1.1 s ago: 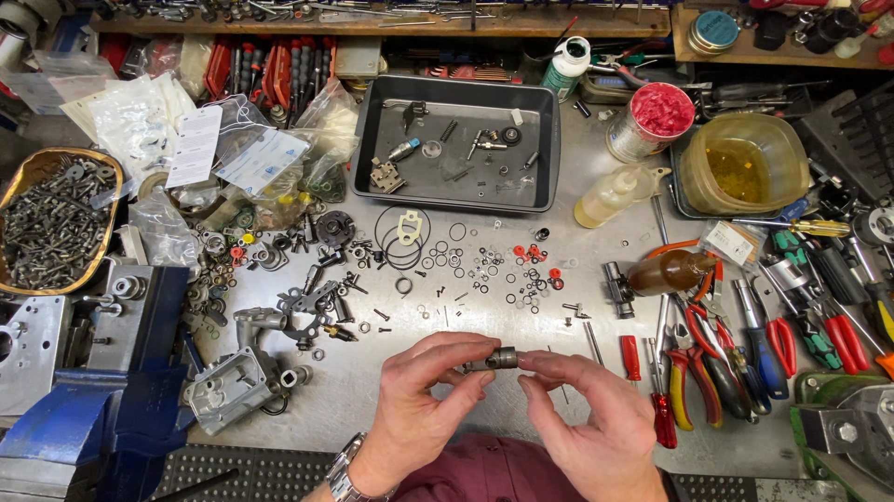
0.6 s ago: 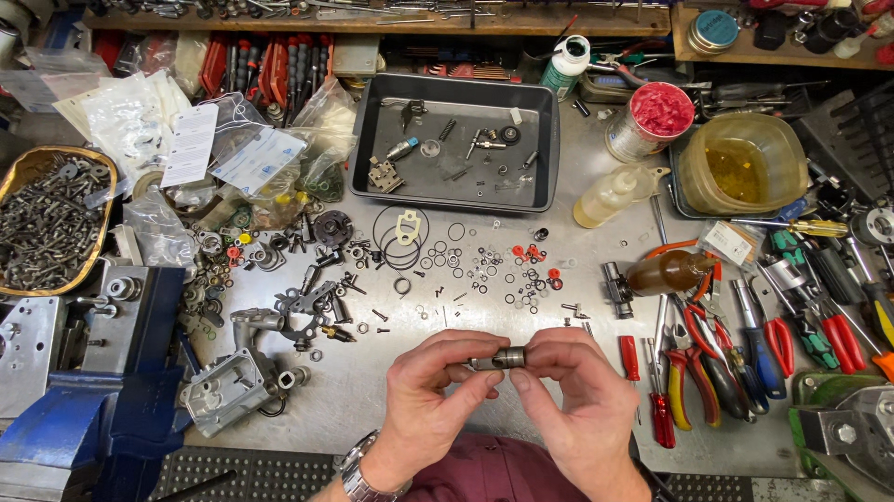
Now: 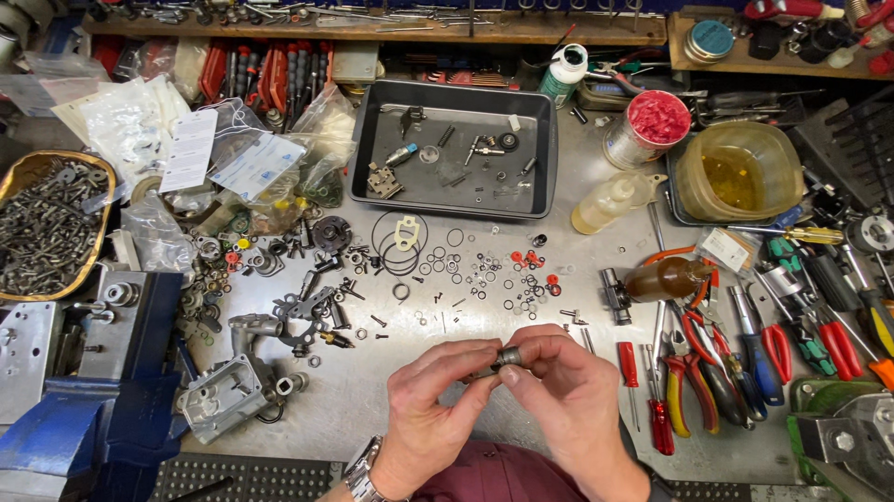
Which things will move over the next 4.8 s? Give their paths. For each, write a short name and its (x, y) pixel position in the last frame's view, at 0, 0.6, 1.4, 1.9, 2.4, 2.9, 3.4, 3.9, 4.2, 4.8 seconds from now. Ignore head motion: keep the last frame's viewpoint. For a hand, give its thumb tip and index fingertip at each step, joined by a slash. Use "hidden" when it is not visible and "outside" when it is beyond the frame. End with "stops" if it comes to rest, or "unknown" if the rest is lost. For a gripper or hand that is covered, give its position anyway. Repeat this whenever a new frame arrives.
small cylindrical metal valve body: (500, 360) (493, 349) (612, 320) (600, 352) (577, 364) (516, 389) (431, 374) (349, 386) (348, 386) (401, 370)
left hand: (498, 374)/(495, 356) (494, 372)/(479, 325) (442, 373)/(440, 351) (412, 414)/(413, 406) (410, 417)/(413, 408) (501, 398)/(509, 364) (433, 389)/(431, 363) (354, 398)/(348, 378) (352, 398)/(346, 379) (404, 385)/(399, 360)
right hand: (508, 372)/(515, 360) (508, 355)/(513, 343) (612, 324)/(628, 329) (596, 354)/(613, 365) (574, 376)/(591, 372) (515, 393)/(526, 376) (537, 399)/(538, 376) (432, 327)/(432, 332) (430, 316)/(426, 322) (442, 383)/(435, 357)

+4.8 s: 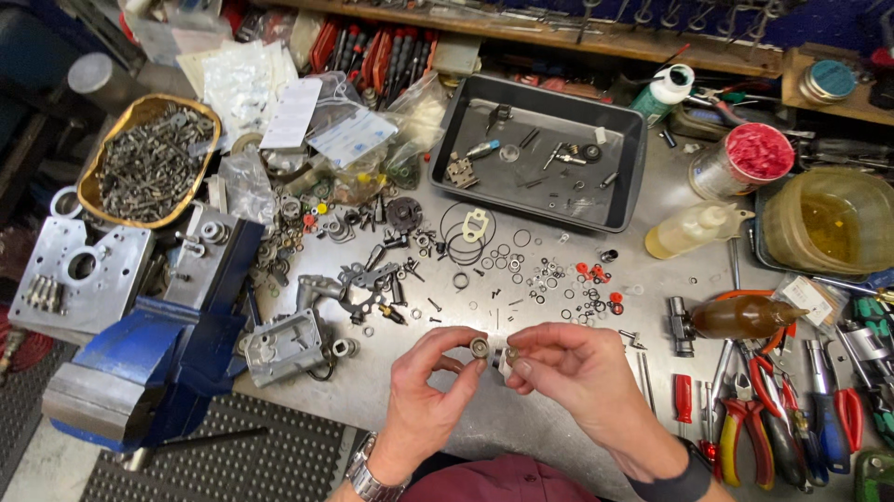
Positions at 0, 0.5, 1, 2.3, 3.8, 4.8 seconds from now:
small cylindrical metal valve body: (479, 347) (525, 352) (533, 348) (542, 352) (529, 356) (494, 339)
small sealing ring: (510, 354) (533, 356) (540, 350) (550, 353) (560, 362) (565, 372)
left hand: (479, 362)/(480, 337) (515, 368)/(523, 343) (524, 364)/(527, 338) (535, 364)/(538, 343) (523, 369)/(527, 350) (495, 352)/(489, 333)
right hand: (514, 369)/(509, 343) (540, 368)/(533, 354) (544, 351)/(542, 359) (558, 351)/(551, 362) (573, 371)/(564, 369) (570, 387)/(574, 377)

